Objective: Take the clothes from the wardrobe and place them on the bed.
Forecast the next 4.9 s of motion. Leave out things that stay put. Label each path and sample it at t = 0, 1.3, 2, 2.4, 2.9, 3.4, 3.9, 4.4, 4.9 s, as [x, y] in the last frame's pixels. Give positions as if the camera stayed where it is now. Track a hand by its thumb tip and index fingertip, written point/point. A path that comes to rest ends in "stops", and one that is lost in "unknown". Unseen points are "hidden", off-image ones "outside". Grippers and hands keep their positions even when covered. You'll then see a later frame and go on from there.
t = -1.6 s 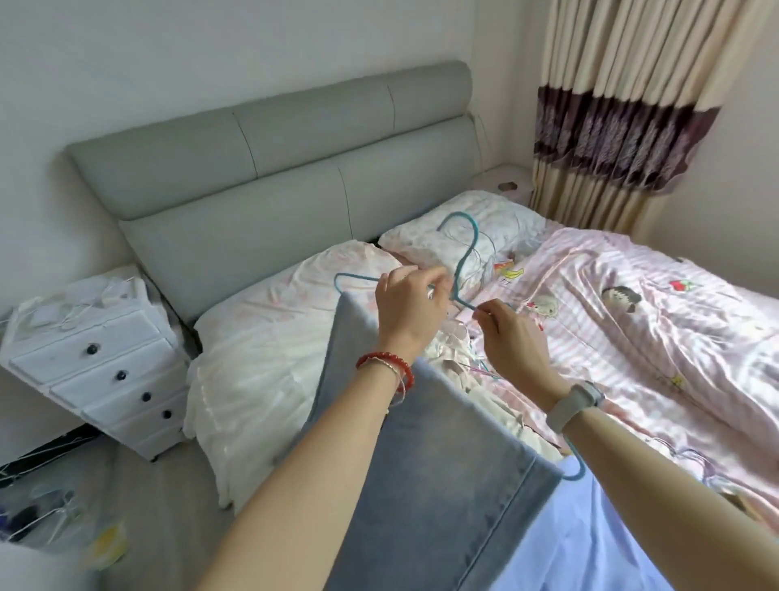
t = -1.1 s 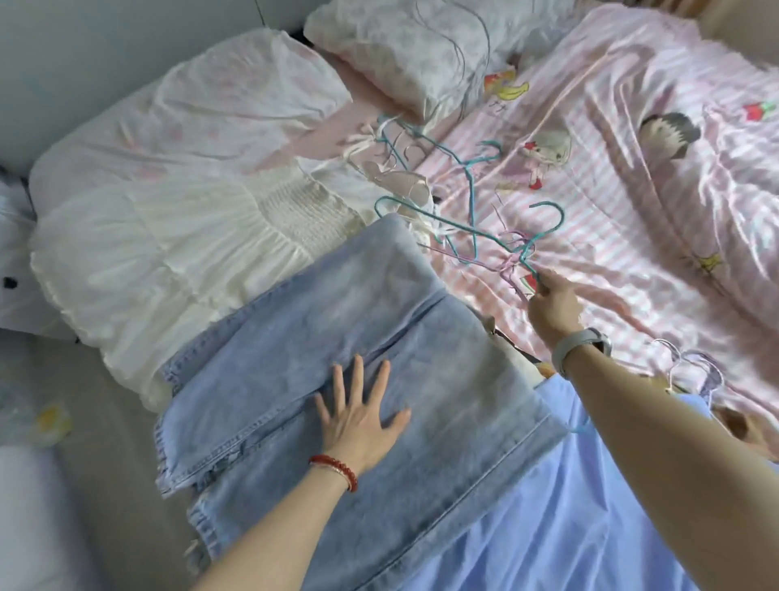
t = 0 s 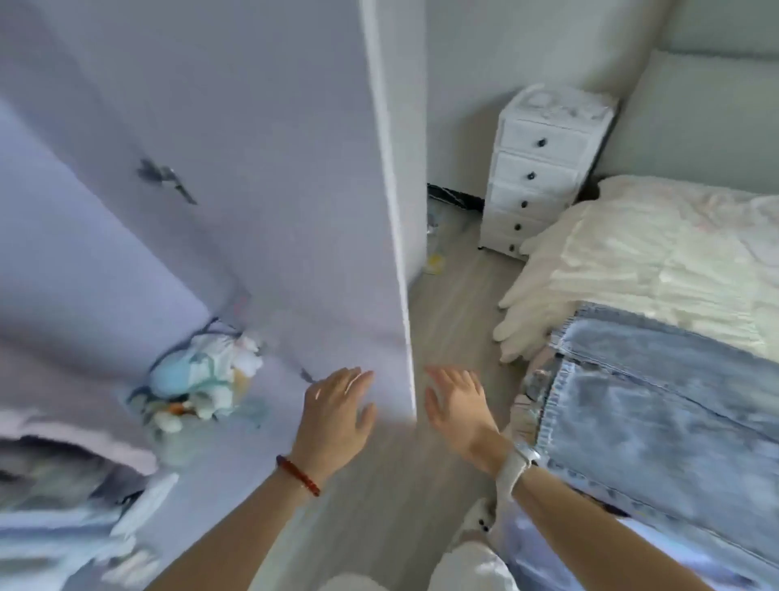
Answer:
left hand: [370, 408]/[372, 379] outside outside [3, 374]/[20, 390] [436, 481]/[424, 474] outside outside outside outside
right hand: [426, 384]/[423, 359] outside outside [82, 404]/[103, 412] outside unknown

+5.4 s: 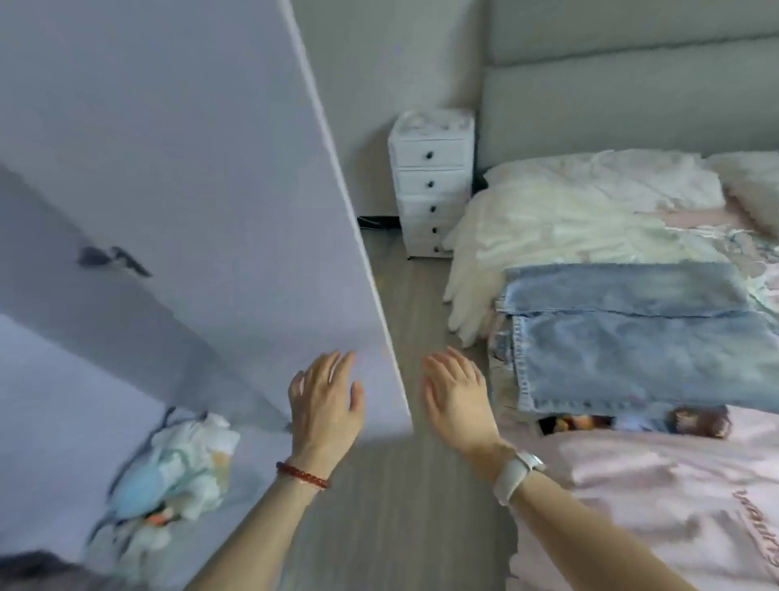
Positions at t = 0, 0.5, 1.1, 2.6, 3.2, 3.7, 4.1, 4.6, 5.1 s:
left hand: [353, 386]/[349, 362] outside outside [335, 312]/[343, 318] [538, 146]/[542, 152] [657, 198]/[653, 170] [605, 301]/[600, 280] [569, 242]/[564, 226] [365, 360]/[360, 343]
right hand: [428, 378]/[423, 357] outside outside [449, 301]/[447, 301] [577, 147]/[581, 163] outside/[774, 176] [731, 275]/[751, 276] [639, 250]/[644, 236] [411, 327]/[400, 310]

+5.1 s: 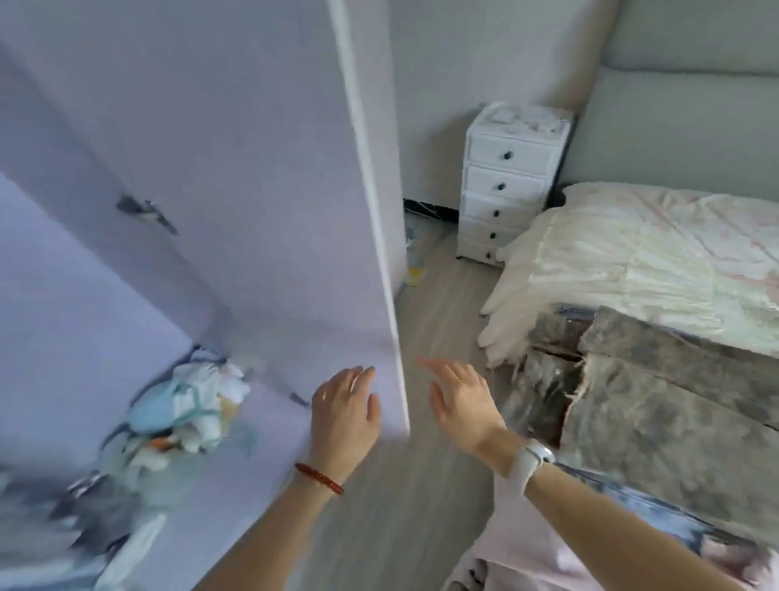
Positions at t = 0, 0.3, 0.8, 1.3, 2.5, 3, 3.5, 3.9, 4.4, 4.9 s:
left hand: [369, 400]/[371, 378] outside outside outside [81, 444]/[92, 445] [333, 469]/[343, 471] outside unknown
right hand: [431, 379]/[425, 354] [122, 471]/[105, 443] outside outside [227, 457]/[211, 443] outside/[428, 550] outside unknown

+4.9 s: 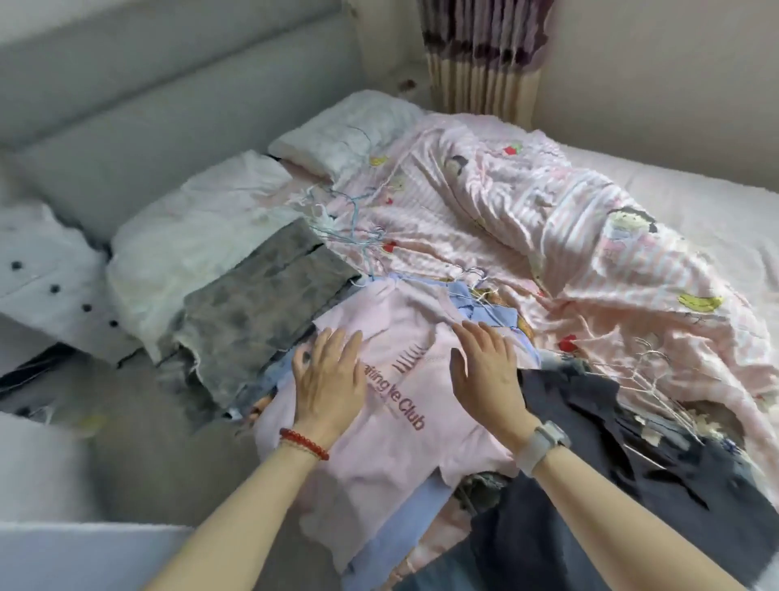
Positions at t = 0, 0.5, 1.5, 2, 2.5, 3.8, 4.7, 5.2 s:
left hand: [358, 361]/[357, 328] outside unknown
right hand: [457, 352]/[455, 326] outside unknown

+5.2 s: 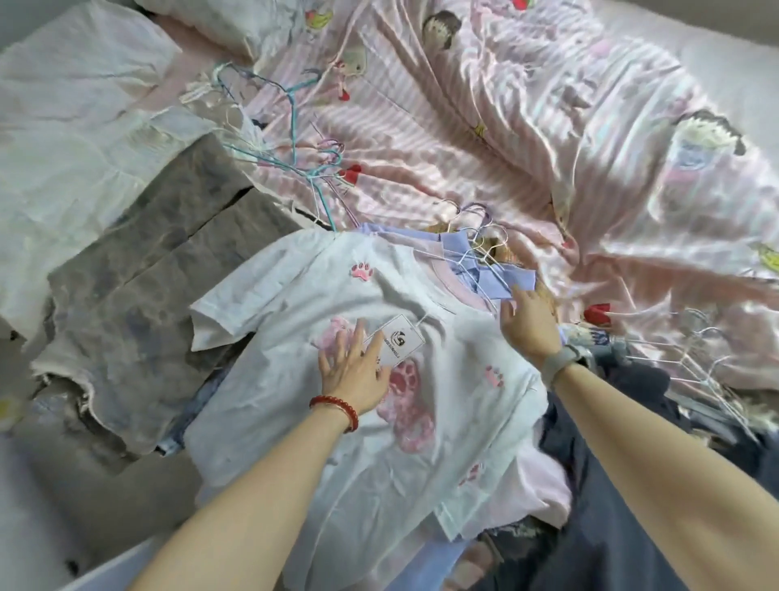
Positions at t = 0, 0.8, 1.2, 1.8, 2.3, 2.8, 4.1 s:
left hand: [386, 365]/[379, 327] outside unknown
right hand: [509, 302]/[510, 287] [143, 472]/[127, 444] outside unknown

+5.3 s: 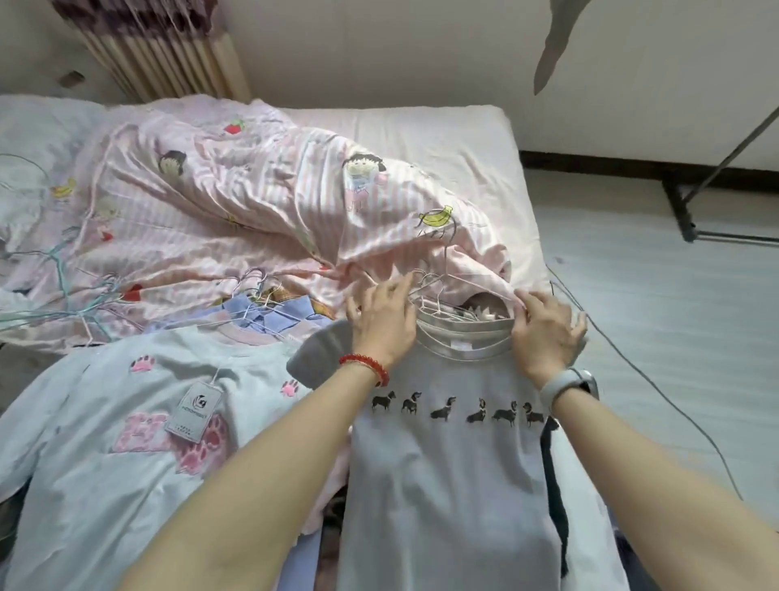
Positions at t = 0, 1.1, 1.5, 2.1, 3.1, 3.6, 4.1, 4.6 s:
right hand: [517, 302]/[519, 287] outside unknown

